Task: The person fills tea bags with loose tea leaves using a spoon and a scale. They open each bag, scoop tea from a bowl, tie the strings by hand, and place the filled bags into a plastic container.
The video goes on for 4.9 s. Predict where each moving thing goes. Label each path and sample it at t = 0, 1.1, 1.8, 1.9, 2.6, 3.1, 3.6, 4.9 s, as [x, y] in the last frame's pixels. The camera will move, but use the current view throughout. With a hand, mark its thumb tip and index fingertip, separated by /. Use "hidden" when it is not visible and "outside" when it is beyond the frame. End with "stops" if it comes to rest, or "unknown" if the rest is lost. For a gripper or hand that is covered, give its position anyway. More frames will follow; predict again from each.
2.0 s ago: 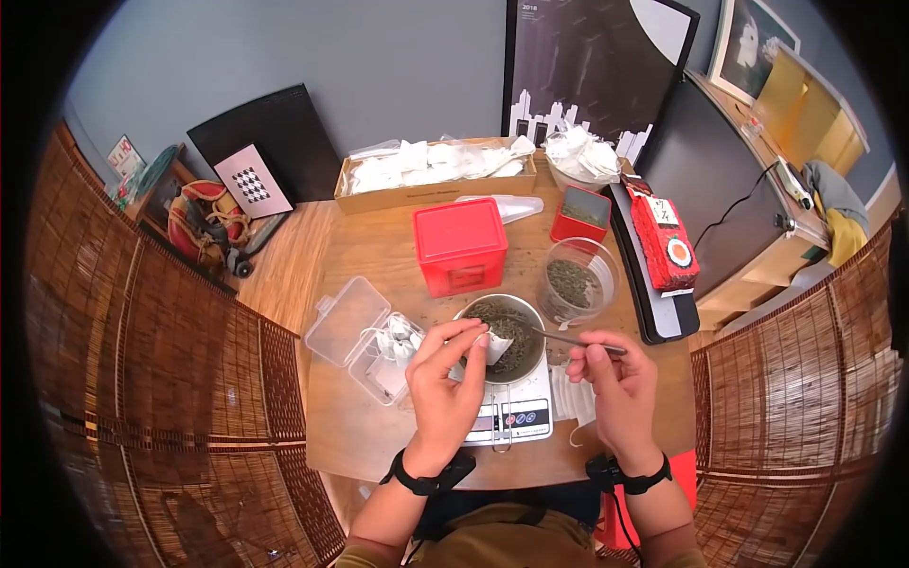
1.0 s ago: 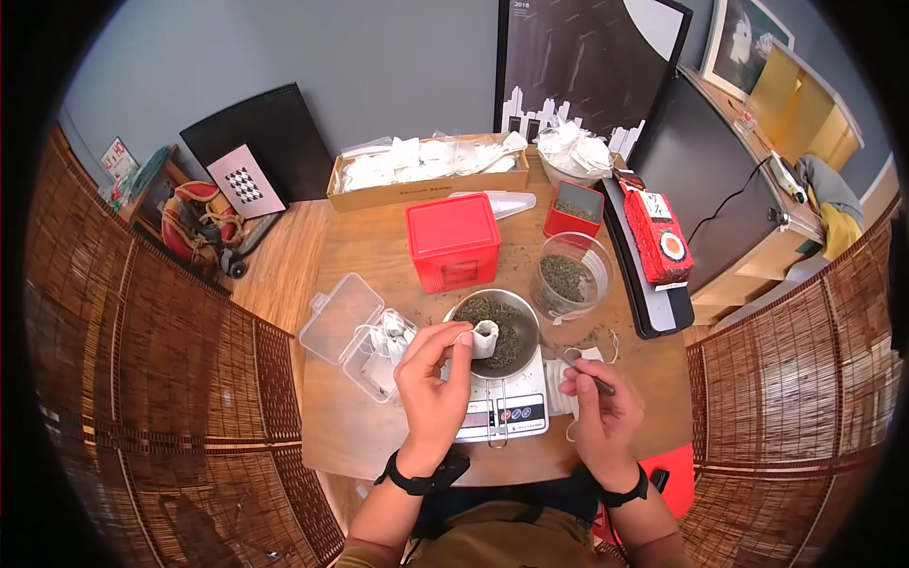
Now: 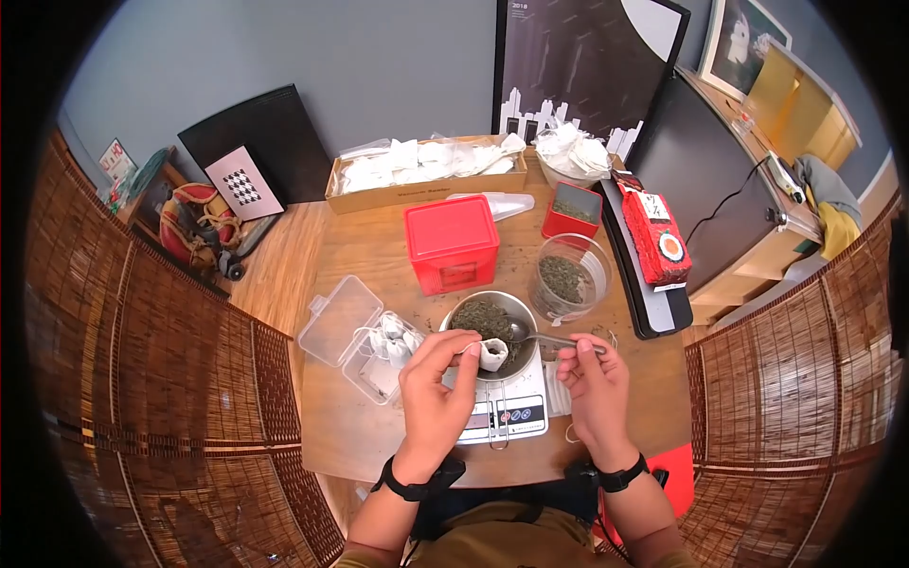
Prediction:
white drawstring tea bag: [493, 355] [495, 353] [480, 346] [480, 349] [492, 351] [489, 358] [490, 356] [477, 340]
metal spoon: [554, 341] [555, 355] [549, 348] [549, 346] [565, 336] [560, 348] [554, 343] [547, 359]
left hand: [473, 349]/[477, 338] [477, 343]/[481, 332] [457, 342]/[465, 336] [458, 343]/[467, 338] [475, 344]/[480, 335] [474, 349]/[480, 337] [476, 346]/[479, 333] [457, 338]/[463, 328]
right hand: [586, 341]/[572, 336] [582, 373]/[576, 356] [563, 354]/[557, 345] [568, 349]/[559, 342] [606, 338]/[593, 331] [599, 348]/[588, 341] [583, 352]/[578, 340] [571, 352]/[568, 350]

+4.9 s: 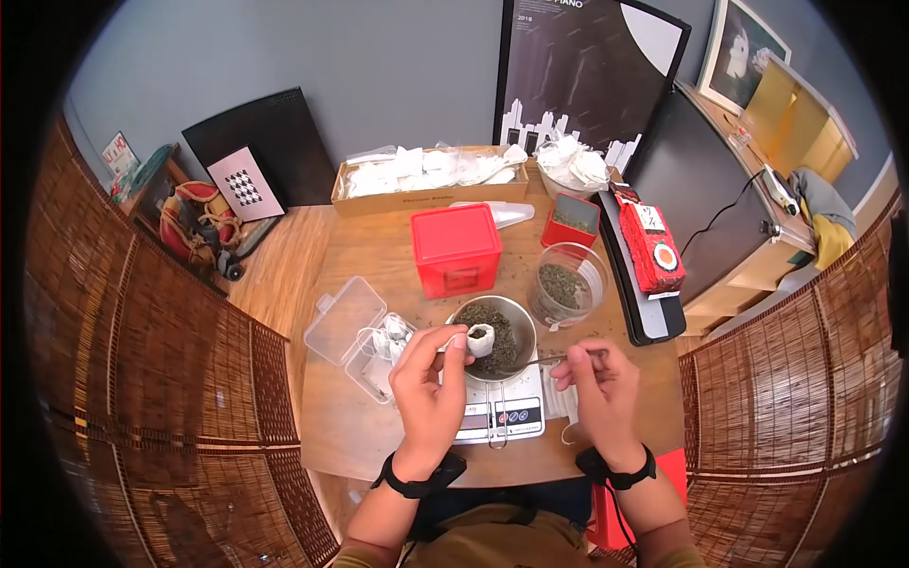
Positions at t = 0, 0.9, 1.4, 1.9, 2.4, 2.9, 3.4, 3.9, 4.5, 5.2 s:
white drawstring tea bag: [480, 341] [479, 348] [496, 355] [495, 355] [495, 354] [493, 353] [471, 339] [468, 343] [498, 354] [496, 356]
metal spoon: [545, 361] [545, 350] [567, 335] [559, 340] [579, 354] [567, 381] [533, 371] [536, 359] [561, 344] [556, 341]
left hand: [460, 338]/[467, 329] [458, 345]/[466, 337] [477, 346]/[481, 338] [478, 343]/[481, 334] [476, 344]/[480, 336] [474, 346]/[477, 339] [447, 338]/[455, 328] [445, 342]/[451, 333] [481, 349]/[484, 341] [478, 346]/[481, 338]
right hand: [569, 354]/[566, 352] [574, 352]/[563, 345] [607, 337]/[593, 331] [598, 345]/[585, 336] [594, 371]/[588, 355] [570, 400]/[568, 384] [563, 371]/[559, 365] [549, 368]/[548, 357] [592, 349]/[582, 341] [594, 347]/[582, 337]

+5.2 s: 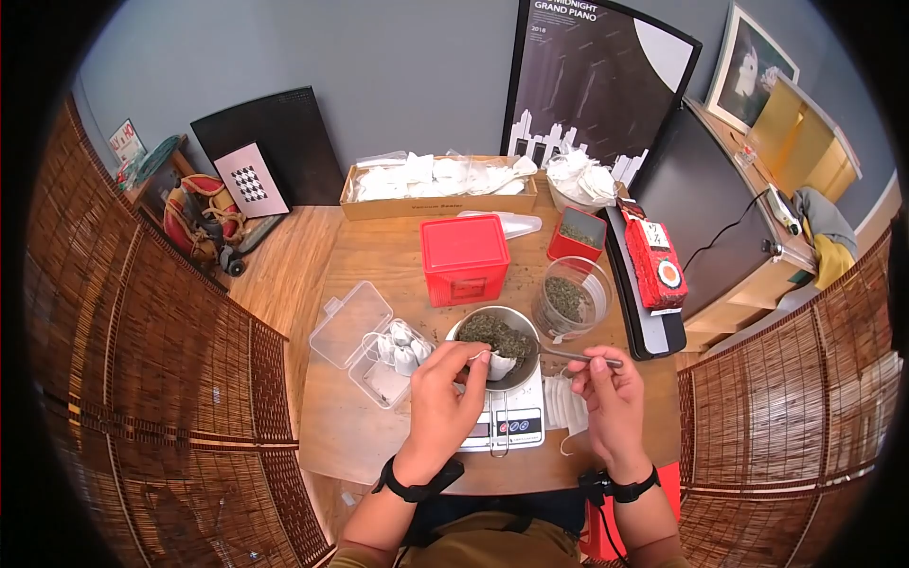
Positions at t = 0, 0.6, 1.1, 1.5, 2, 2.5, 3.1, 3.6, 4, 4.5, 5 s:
white drawstring tea bag: [501, 366] [498, 366] [495, 364] [497, 362] [476, 349] [487, 368] [502, 365] stops
metal spoon: [561, 354] [562, 357] [553, 374] [556, 380] [532, 378] [549, 368] [570, 360] [564, 366] [555, 385] [552, 391] [544, 385]
left hand: [485, 356]/[488, 348] [482, 355]/[487, 347] [478, 356]/[481, 348] [480, 357]/[484, 349] [457, 350]/[463, 343] [468, 359]/[476, 354] [487, 360]/[490, 355] [483, 356]/[486, 351] stops
right hand: [598, 360]/[586, 351] [591, 369]/[582, 357] [581, 389]/[575, 374] [578, 398]/[574, 383] [557, 379]/[554, 373] [562, 377]/[559, 366] [601, 367]/[594, 357] [590, 381]/[583, 369] [569, 404]/[571, 388] [560, 412]/[562, 397] [551, 409]/[554, 393]

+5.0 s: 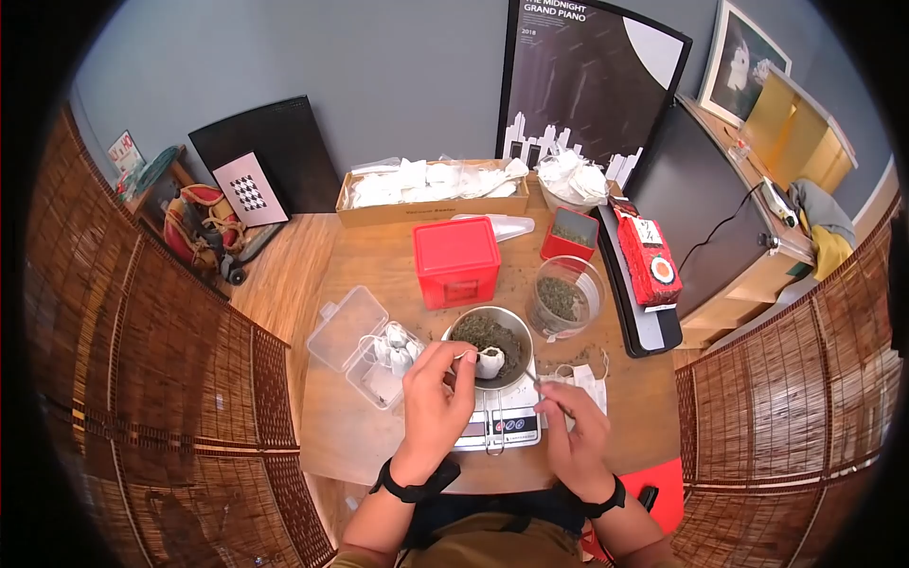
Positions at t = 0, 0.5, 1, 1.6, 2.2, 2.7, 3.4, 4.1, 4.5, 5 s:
white drawstring tea bag: [489, 364] [483, 358] [414, 356] [383, 370] [376, 366] stops
metal spoon: [537, 383] [514, 376] stops
white drawstring tea bag: hidden [591, 401] [591, 401] [591, 401] [591, 401] [591, 401] [604, 419] [538, 541] [537, 524] [531, 527]
left hand: [470, 354]/[472, 351] [457, 347]/[466, 345] [374, 356]/[387, 353] [358, 353]/[368, 359] [359, 365]/[360, 345] [349, 392]/[340, 353] [543, 482]/[554, 465] [521, 510]/[532, 497] [513, 503]/[516, 481] [506, 515]/[514, 500]
right hand: [544, 406]/[546, 390] [511, 414]/[518, 384] [533, 444]/[553, 416] [533, 454]/[544, 438] [534, 449]/[544, 438] [595, 425]/[602, 416] [592, 413]/[596, 408] [556, 503]/[550, 497] [555, 482]/[546, 474] [547, 477]/[542, 472]

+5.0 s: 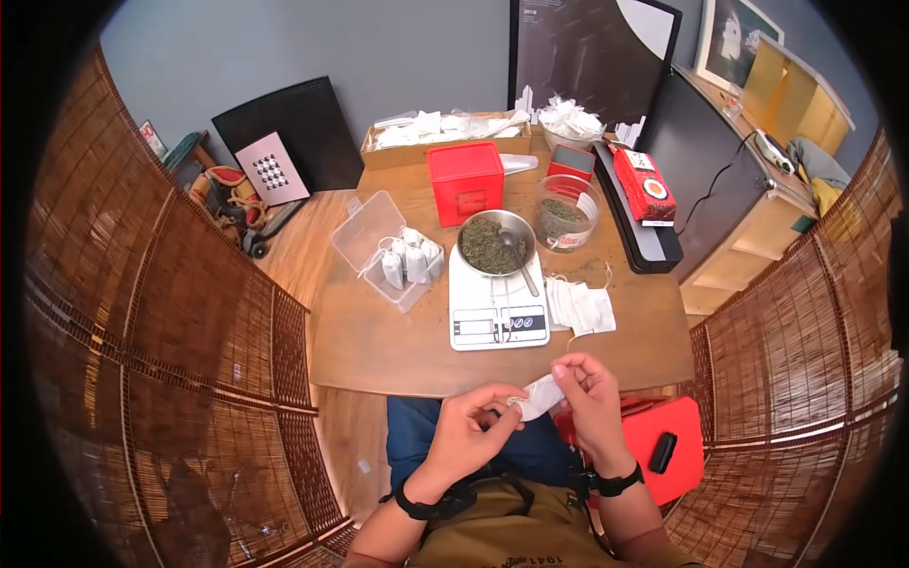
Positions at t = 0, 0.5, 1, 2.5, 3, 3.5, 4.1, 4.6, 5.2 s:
metal spoon: [521, 264] [521, 264] [521, 264] [521, 264] [521, 264] [538, 245] [539, 242] [551, 247] [556, 230]
white drawstring tea bag: [540, 396] [522, 339] [472, 332] [476, 296] [468, 262] [472, 214] [480, 215] [492, 218] [488, 213]
left hand: [515, 412]/[524, 393] [511, 376]/[512, 364] [503, 384]/[500, 366] [478, 329]/[479, 320] [457, 290]/[463, 283] [456, 239]/[461, 233] [466, 241]/[470, 236] [481, 247]/[485, 243] [484, 237]/[486, 236]
right hand: [556, 367]/[552, 365] [517, 396]/[528, 373] [519, 374]/[521, 363] [499, 324]/[503, 319] [546, 293]/[533, 266] [545, 258]/[542, 234] [554, 242]/[551, 235] [580, 231]/[567, 235] [593, 211]/[578, 215]

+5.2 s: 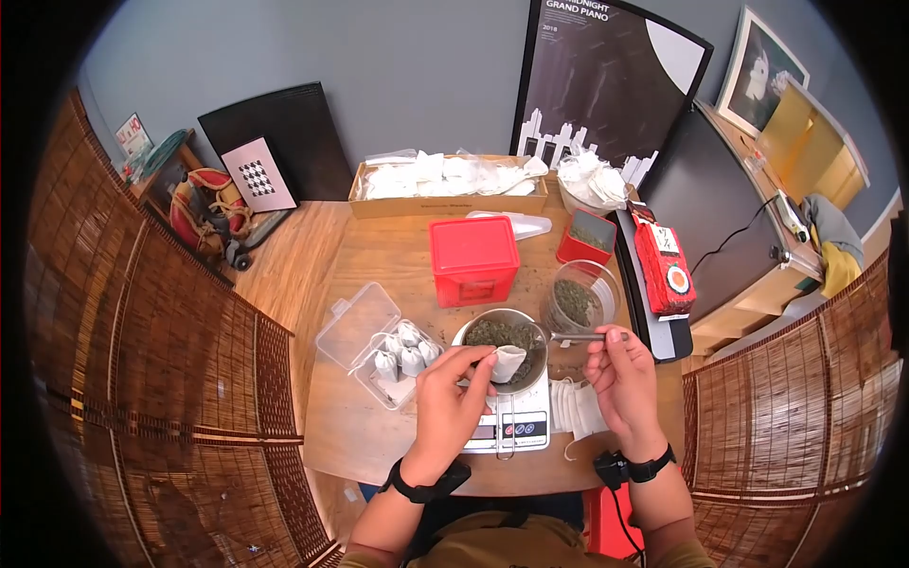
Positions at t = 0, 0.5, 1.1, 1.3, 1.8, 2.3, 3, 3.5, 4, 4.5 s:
metal spoon: [571, 337] [564, 338] [585, 370] [584, 370] [549, 360] [557, 351] [566, 340] [563, 352] [551, 355] [557, 348]
left hand: [494, 360]/[496, 353] [491, 357]/[494, 352] [492, 362]/[493, 358] [491, 367]/[492, 363] [477, 369]/[479, 359] [485, 370]/[488, 361] stops
right hand: [616, 330]/[599, 330] [609, 334]/[592, 332] [617, 385]/[606, 375] [616, 390]/[605, 377] [562, 371]/[557, 357] [596, 349]/[580, 346] [611, 337]/[594, 335] [601, 356]/[588, 346] [572, 364]/[564, 353] [594, 348]/[578, 346]

